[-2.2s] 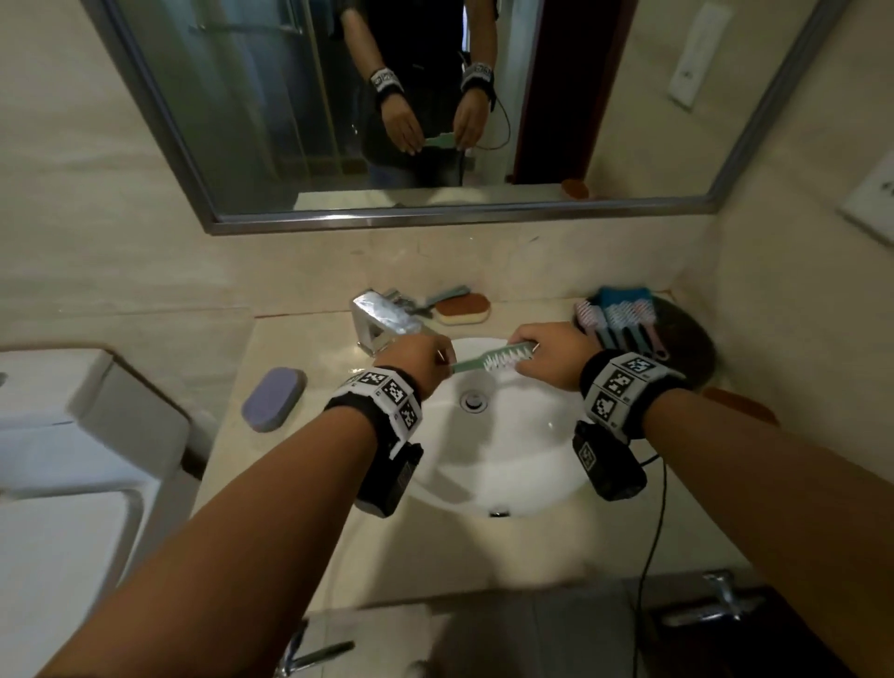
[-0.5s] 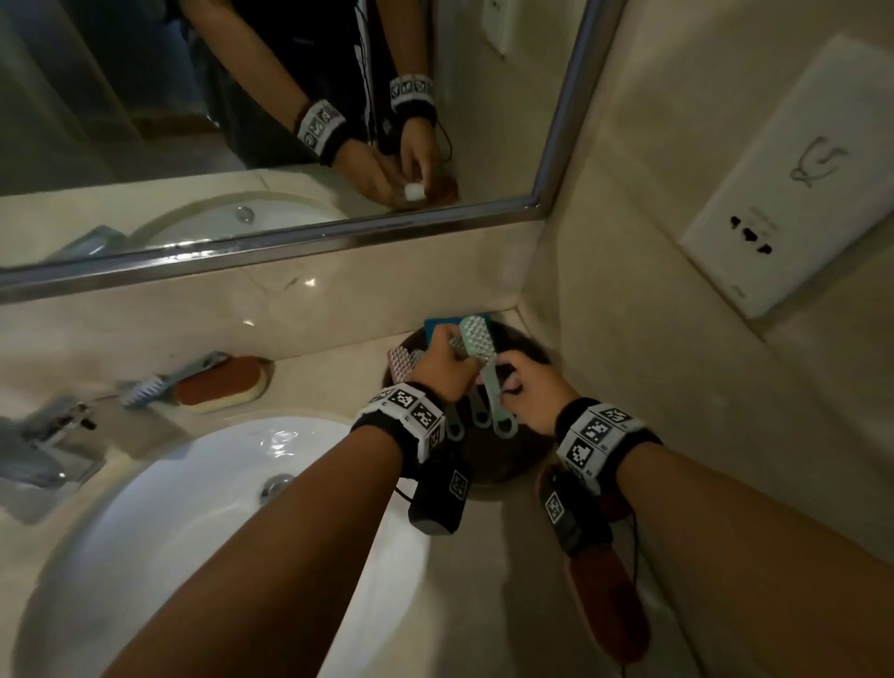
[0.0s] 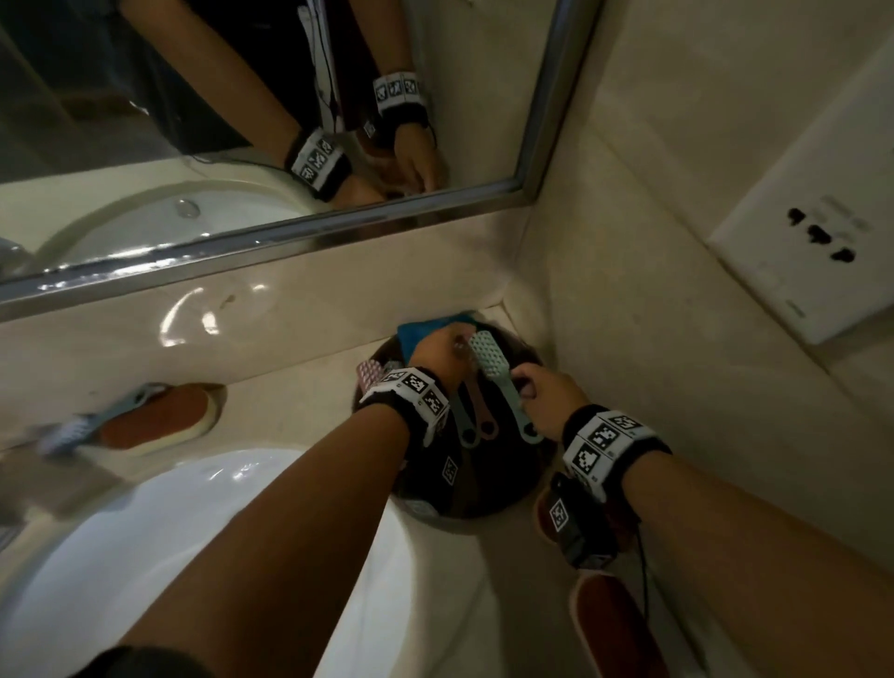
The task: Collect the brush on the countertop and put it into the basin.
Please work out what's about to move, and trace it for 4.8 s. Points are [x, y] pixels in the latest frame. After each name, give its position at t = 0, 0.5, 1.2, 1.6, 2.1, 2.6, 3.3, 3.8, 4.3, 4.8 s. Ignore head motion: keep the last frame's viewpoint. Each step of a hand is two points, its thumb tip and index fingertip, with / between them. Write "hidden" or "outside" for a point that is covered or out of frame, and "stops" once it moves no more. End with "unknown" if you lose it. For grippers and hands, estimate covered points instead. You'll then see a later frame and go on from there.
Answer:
blue scrub brush: [101, 418] [101, 418] [101, 418] [101, 418] [101, 418] [101, 418] [97, 420] [97, 422] [177, 419] [278, 441]
left hand: [469, 351]/[474, 331] [473, 353]/[475, 328] [458, 372]/[448, 330] [349, 446]/[326, 379] [136, 604]/[89, 519] [116, 541]/[86, 467] [149, 432]/[130, 388] [116, 458]/[115, 399] [116, 450]/[113, 419] [254, 458]/[233, 427]
right hand: [526, 393]/[510, 373] [512, 391]/[507, 371] [500, 394]/[496, 369] [437, 407]/[425, 358] [232, 513]/[200, 435] [142, 496]/[138, 439] [162, 395]/[170, 390] [165, 406]/[156, 401] [236, 392]/[208, 391] [313, 459]/[314, 427]

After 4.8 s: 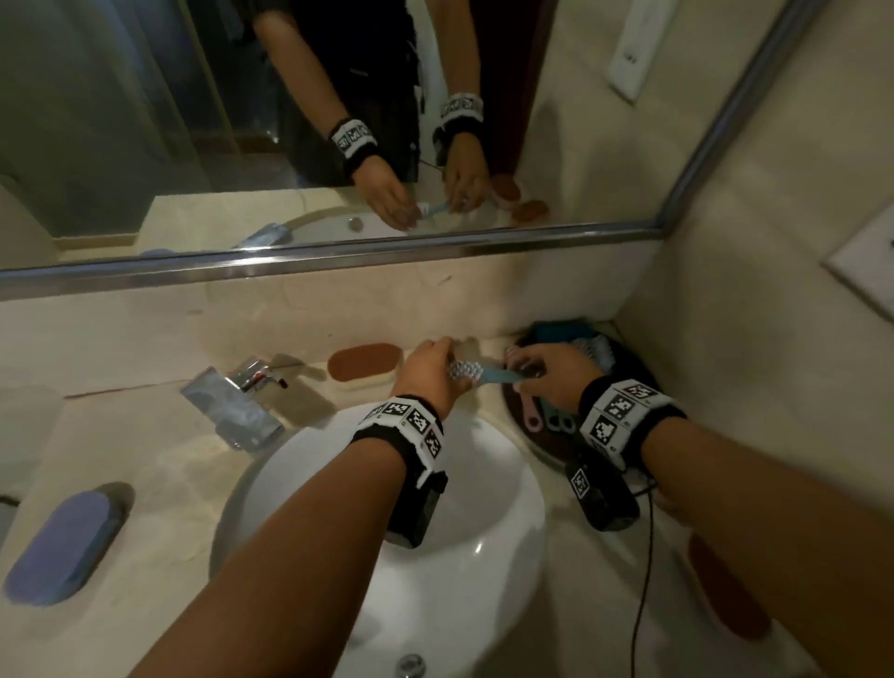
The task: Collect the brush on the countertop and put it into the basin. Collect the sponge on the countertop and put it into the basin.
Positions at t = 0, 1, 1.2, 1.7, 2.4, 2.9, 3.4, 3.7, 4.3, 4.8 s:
blue scrub brush: [489, 373] [641, 378] [636, 374] [621, 364] [616, 367] stops
brown and pink oval sponge: [729, 590] [729, 590] [729, 590] [729, 590] [729, 590] [729, 590] [729, 590] [729, 590] [729, 590] [707, 572]
left hand: [476, 380]/[458, 360] [646, 374]/[633, 339] [641, 368]/[633, 339] [623, 351]/[619, 323] [605, 374]/[607, 344] [605, 370]/[600, 346] [586, 383]/[573, 343] [591, 428]/[576, 372] [698, 566]/[686, 491] [711, 521]/[703, 468]
right hand: [516, 387]/[511, 369] [678, 412]/[668, 401] [667, 396]/[661, 393] [642, 375]/[639, 363] [632, 376]/[634, 367] [623, 380]/[626, 365] [632, 373]/[624, 348] [651, 408]/[642, 372] [768, 572]/[747, 524] [728, 593]/[727, 557]

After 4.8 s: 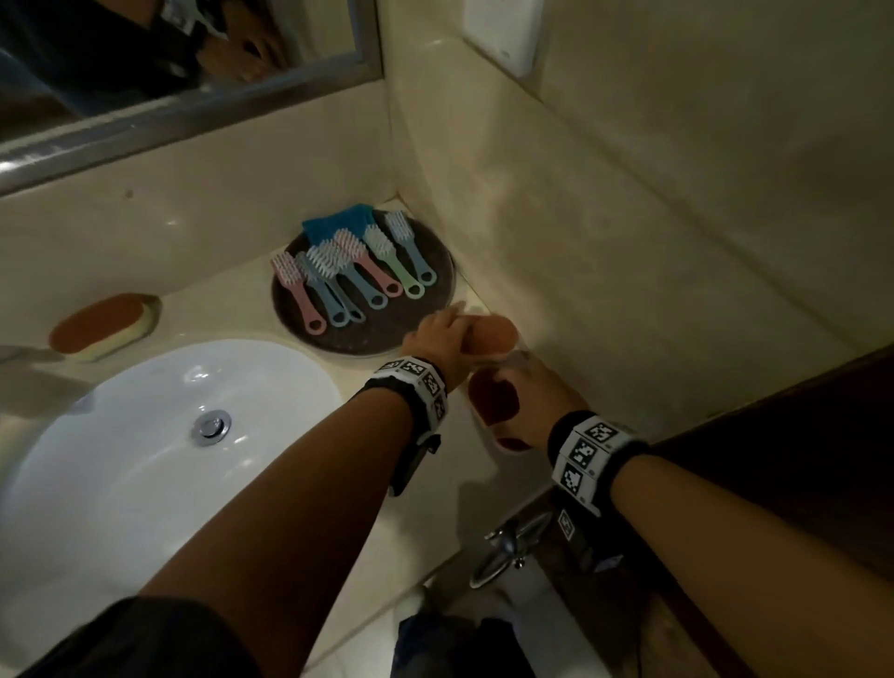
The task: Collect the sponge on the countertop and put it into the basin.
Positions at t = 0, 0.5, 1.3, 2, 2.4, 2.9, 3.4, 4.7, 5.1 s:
brown and pink oval sponge: [482, 335] [480, 348] [359, 313] [344, 308] [347, 314] [354, 321] [348, 319] [319, 339] [319, 339]
brown and pink oval sponge: [497, 405] [495, 402] [434, 325] [416, 282] [417, 300] [418, 313] [419, 307] [447, 279] [447, 279]
left hand: [481, 359]/[474, 312] [471, 373]/[466, 327] [358, 346]/[335, 303] [359, 331]/[323, 296] [354, 333]/[330, 303] [350, 342]/[337, 307] [343, 325]/[320, 292] outside outside
right hand: [488, 417]/[494, 386] [492, 431]/[494, 379] [419, 366]/[418, 308] [412, 300]/[403, 248] [411, 306]/[399, 269] [418, 305]/[392, 279] [408, 307]/[388, 263] outside outside

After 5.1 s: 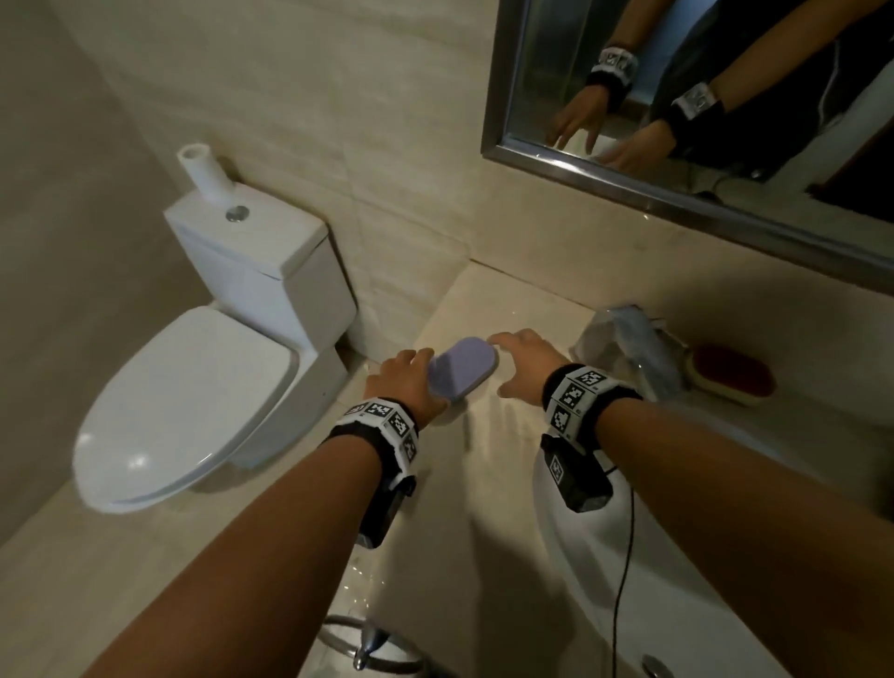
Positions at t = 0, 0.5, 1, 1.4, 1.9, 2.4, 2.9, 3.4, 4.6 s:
purple oval sponge: [461, 368] [460, 365] [463, 357] [532, 374] [831, 507] outside outside outside hidden
left hand: [448, 400]/[429, 349] [456, 402]/[439, 357] [447, 391]/[438, 333] [506, 403]/[505, 329] [739, 511]/[742, 437] outside outside outside [736, 415]/[733, 362]
right hand: [502, 390]/[490, 340] [475, 368]/[474, 329] [473, 386]/[479, 327] [540, 409]/[554, 338] [799, 531]/[814, 441] outside outside outside [798, 430]/[800, 383]

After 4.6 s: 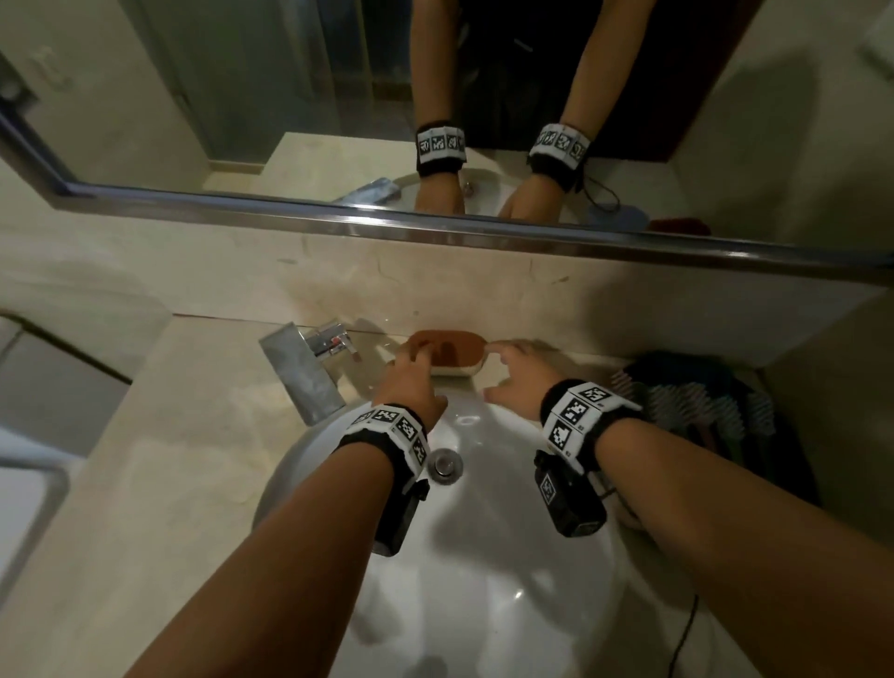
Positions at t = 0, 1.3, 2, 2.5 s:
brown and yellow oval sponge: [447, 351] [543, 359] [743, 439] [773, 487]
left hand: [439, 396]/[430, 343] [528, 391]/[508, 333] [740, 476]/[712, 410] [770, 519]/[747, 455]
right hand: [482, 394]/[487, 344] [557, 395]/[575, 342] [788, 490]/[792, 418] [825, 531]/[824, 465]

